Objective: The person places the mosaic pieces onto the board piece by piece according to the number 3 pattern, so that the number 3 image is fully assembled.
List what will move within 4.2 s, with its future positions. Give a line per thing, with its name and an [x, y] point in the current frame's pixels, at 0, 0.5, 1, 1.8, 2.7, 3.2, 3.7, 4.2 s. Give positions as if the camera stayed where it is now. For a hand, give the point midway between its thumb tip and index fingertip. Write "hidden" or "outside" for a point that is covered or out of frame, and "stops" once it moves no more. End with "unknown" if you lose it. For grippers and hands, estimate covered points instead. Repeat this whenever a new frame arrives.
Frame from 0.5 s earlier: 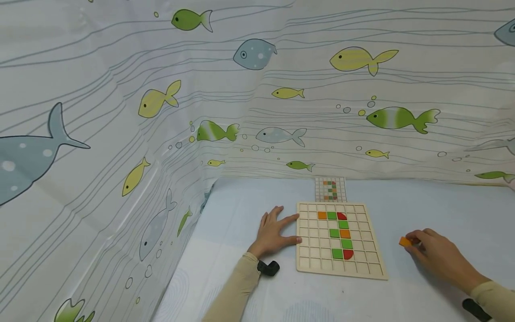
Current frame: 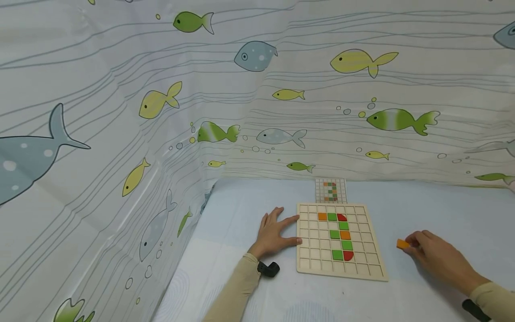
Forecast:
orange square mosaic tile: [403, 245] [377, 243] [357, 245] [342, 247] [327, 253] stops
right hand: [405, 248] [379, 246] [356, 248] [341, 251] [326, 257] [325, 260] stops

